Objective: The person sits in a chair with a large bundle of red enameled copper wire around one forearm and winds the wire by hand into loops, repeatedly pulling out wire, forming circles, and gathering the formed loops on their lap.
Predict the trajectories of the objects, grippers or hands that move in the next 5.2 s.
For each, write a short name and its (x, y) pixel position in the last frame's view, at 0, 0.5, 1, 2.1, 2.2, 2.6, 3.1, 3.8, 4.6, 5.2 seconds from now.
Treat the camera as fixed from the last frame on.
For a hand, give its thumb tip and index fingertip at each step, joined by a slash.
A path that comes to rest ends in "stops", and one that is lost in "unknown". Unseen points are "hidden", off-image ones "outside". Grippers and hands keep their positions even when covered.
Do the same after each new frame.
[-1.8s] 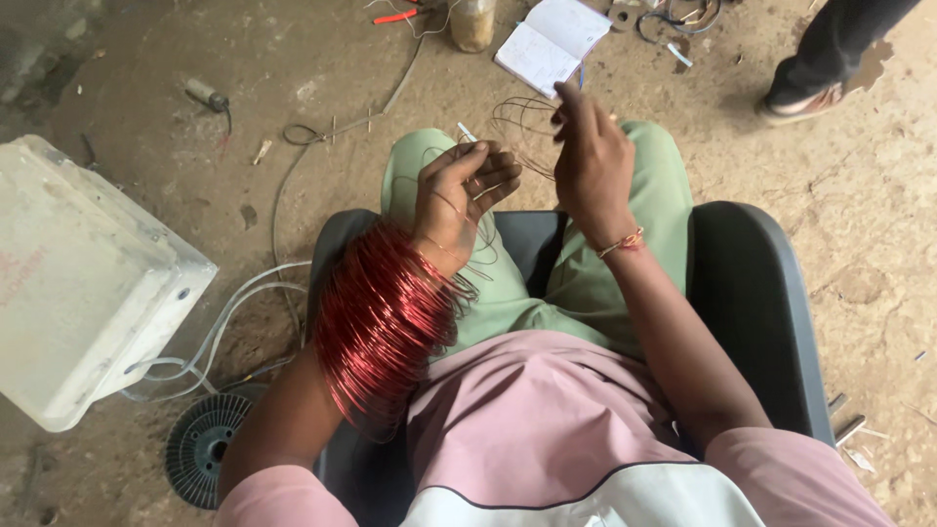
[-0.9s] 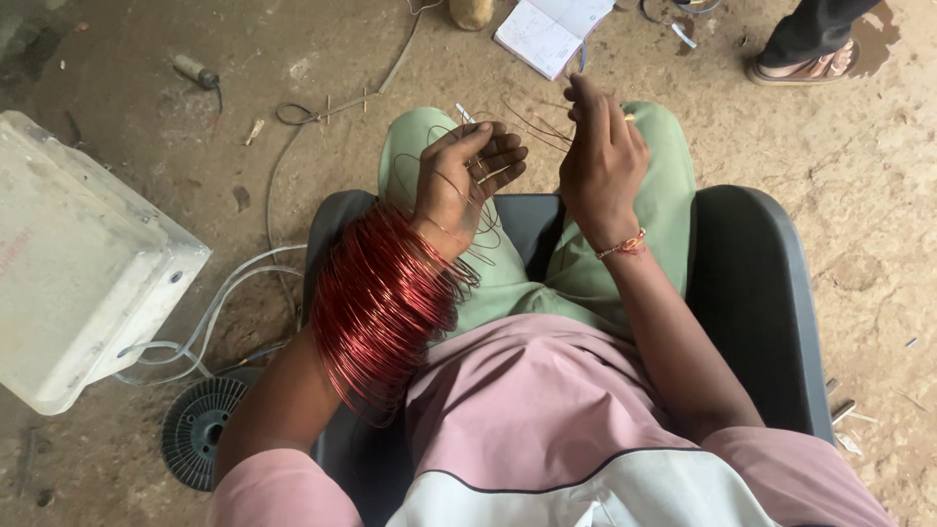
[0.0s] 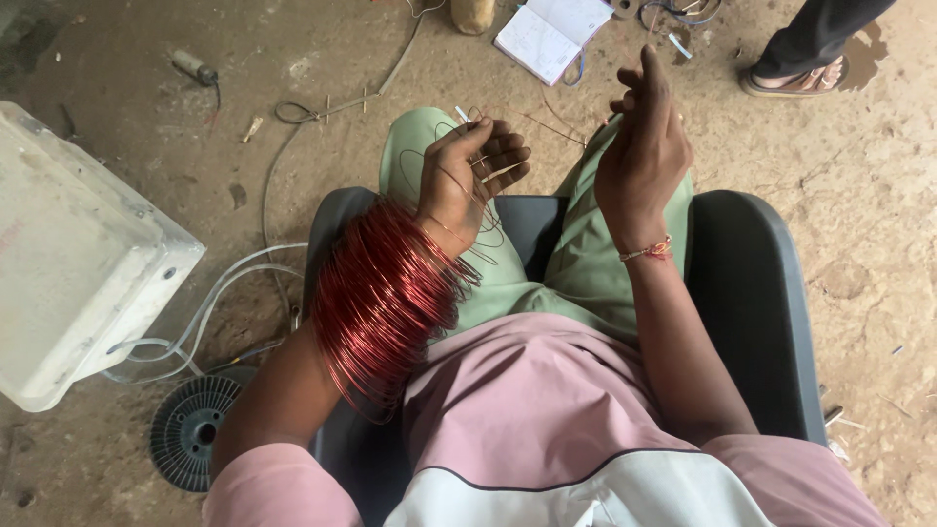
red enameled copper wire coil: (385, 305) (385, 304) (389, 303) (391, 304) (394, 302) (399, 296) (401, 290) (389, 298) (395, 306) (390, 312)
left hand: (482, 121)/(499, 130) (481, 118)/(500, 128) (483, 115)/(500, 126) (501, 113)/(524, 120) (502, 113)/(525, 120) (526, 121)/(544, 120) (541, 117)/(559, 106) (548, 131)/(576, 161) (537, 123)/(583, 176) (562, 152)/(579, 123)
right hand: (646, 111)/(650, 51) (671, 88)/(672, 41) (639, 92)/(623, 89) (587, 84)/(582, 84) (653, 4)/(648, 5) (572, 90)/(571, 92) (561, 104)/(550, 91) (556, 120)/(519, 122) (660, 28)/(643, 34) (634, 59)/(623, 60)

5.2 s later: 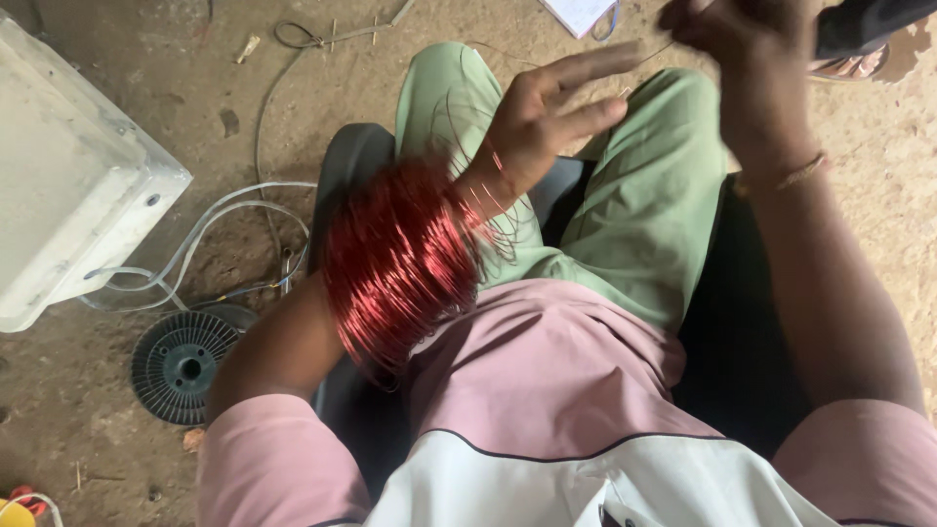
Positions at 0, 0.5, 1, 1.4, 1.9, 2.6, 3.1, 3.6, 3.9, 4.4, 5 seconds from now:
red enameled copper wire coil: (403, 266) (403, 255) (389, 265) (395, 265) (398, 257) (398, 252) (390, 266) (389, 271) (373, 270) (383, 273) (395, 275)
left hand: (618, 109)/(637, 77) (590, 136)/(601, 165) (592, 87)/(634, 118) (595, 94)/(623, 104) (586, 119)/(596, 119) (596, 112)/(616, 135) (580, 88)/(614, 90) (594, 131)/(608, 131) (553, 94)/(597, 136) (555, 104)/(574, 100) (553, 111)/(566, 154)
right hand: (711, 9)/(696, 9) (614, 92)/(590, 64) outside (668, 32)/(651, 36) (596, 91)/(577, 75) (597, 52)/(539, 89) outside/(676, 20) (592, 86)/(569, 99) (690, 23)/(676, 42) (593, 75)/(580, 78) (596, 77)/(571, 61)

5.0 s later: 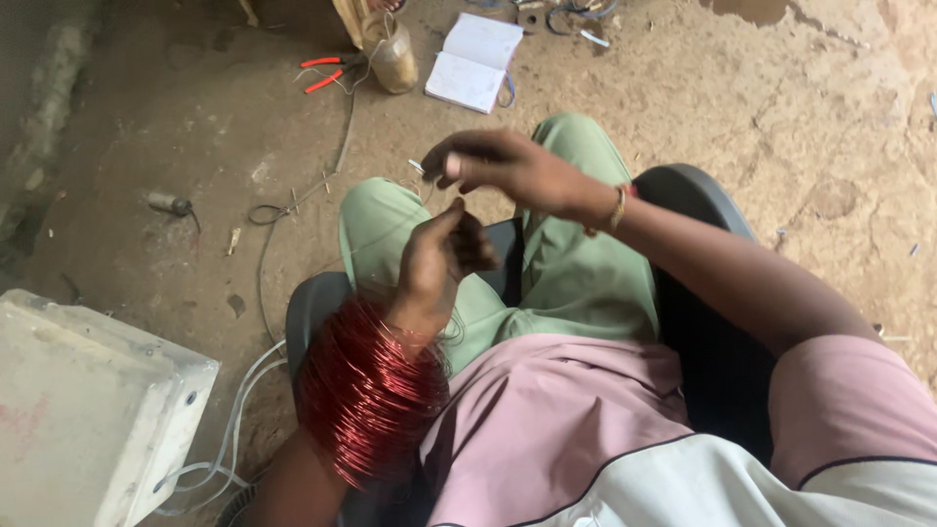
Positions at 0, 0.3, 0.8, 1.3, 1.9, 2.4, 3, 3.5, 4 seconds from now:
left hand: (451, 202)/(477, 229) (479, 208)/(515, 242) (447, 187)/(502, 222) (443, 183)/(497, 188) (454, 188)/(510, 200) (442, 178)/(485, 174) (442, 189)/(462, 177) (452, 185)/(487, 181) (443, 186)/(476, 210)
right hand: (459, 170)/(444, 162) (488, 124)/(485, 122) (523, 84)/(513, 88) (524, 73)/(512, 80) (527, 93)/(527, 115) (504, 92)/(498, 113) (484, 143)/(474, 154) (502, 110)/(466, 138) (521, 104)/(514, 123)

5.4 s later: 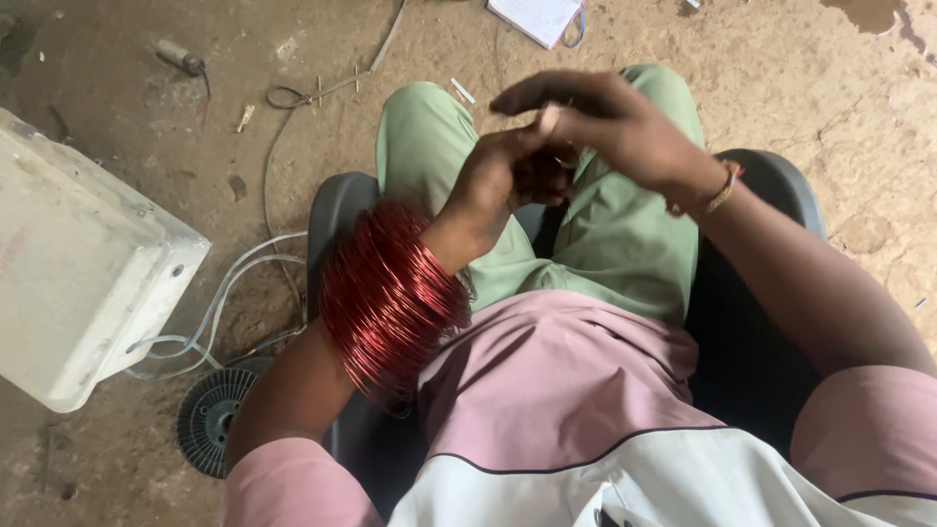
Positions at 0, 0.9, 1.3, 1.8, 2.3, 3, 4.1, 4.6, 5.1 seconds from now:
red enameled copper wire coil: (392, 305) (382, 310) (385, 296) (382, 290) (382, 286) (387, 236) (410, 219) (459, 200) (453, 176)
left hand: (532, 126)/(565, 149) (513, 106)/(554, 120) (498, 102)/(530, 147) (508, 103)/(524, 159) (509, 104)/(520, 160) (499, 19)/(507, 71) (480, 32)/(514, 29) (574, 64)/(597, 31) (541, 55)/(560, 55)
right hand: (552, 130)/(529, 114) (571, 67)/(569, 79) (586, 55)/(580, 58) (640, 38)/(642, 33) (615, 53)/(612, 46) (623, 42)/(618, 41) (554, 87)/(557, 83) (553, 121)/(552, 104) outside

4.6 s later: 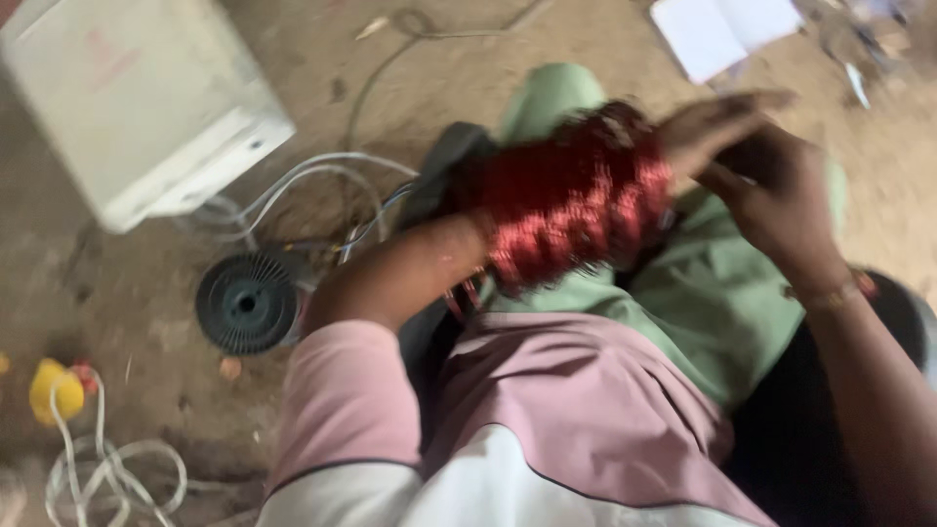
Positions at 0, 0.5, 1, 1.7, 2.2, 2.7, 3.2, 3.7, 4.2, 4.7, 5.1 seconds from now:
red enameled copper wire coil: (564, 205) (567, 179) (518, 193) (494, 254) (523, 224) (519, 224) (532, 218) (542, 217) (538, 218) (536, 220) (540, 213)
left hand: (758, 123)/(795, 97) (726, 98)/(740, 106) (738, 29)/(783, 79) (698, 129)/(703, 205) (724, 126)/(732, 161) (724, 96)/(757, 143) (738, 140)/(749, 157) (764, 120)/(785, 161) (745, 144)/(753, 160) (744, 116)/(747, 192) (720, 122)/(722, 172)
right hand: (702, 170)/(709, 152) outside/(863, 79) (864, 79)/(758, 73) (877, 99)/(857, 98) (871, 98)/(859, 88) (853, 102)/(818, 116) (823, 118)/(773, 117) (855, 133)/(847, 137) (816, 109)/(768, 120) (856, 122)/(851, 112) (694, 38)/(663, 39)

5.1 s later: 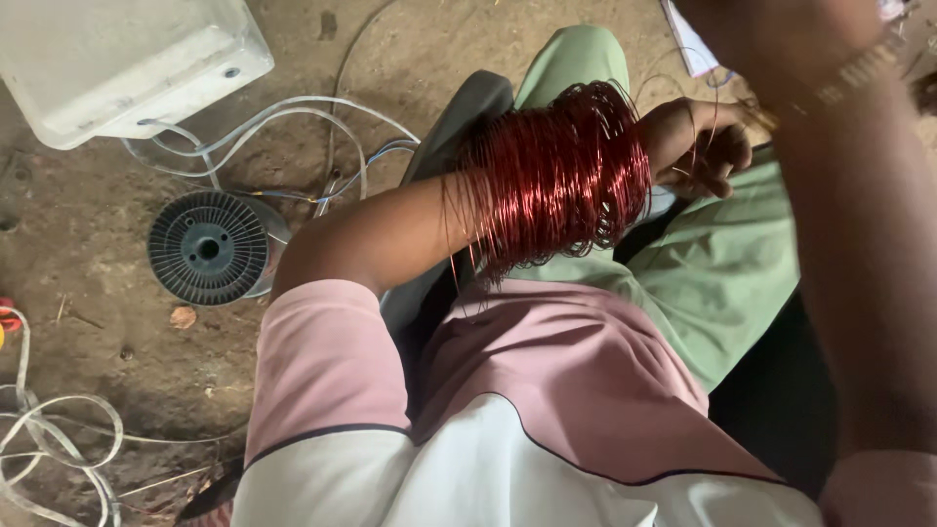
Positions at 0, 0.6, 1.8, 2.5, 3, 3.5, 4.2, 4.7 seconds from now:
red enameled copper wire coil: (553, 179) (552, 193) (535, 208) (518, 212) (519, 186) (519, 187) (491, 190) (543, 203)
left hand: (743, 108)/(737, 159) (780, 114)/(779, 169) (729, 150)/(740, 201) (715, 129)/(703, 193) (684, 78)/(686, 131) (700, 85)/(693, 130) (716, 118)/(716, 191) (736, 160)/(748, 183)
right hand: (760, 4)/(724, 2) (793, 109)/(772, 108) (768, 162)/(756, 130) (811, 130)/(801, 108) (703, 177)/(728, 121) (707, 173)/(723, 129) (824, 134)/(826, 135) (803, 130)/(823, 86)

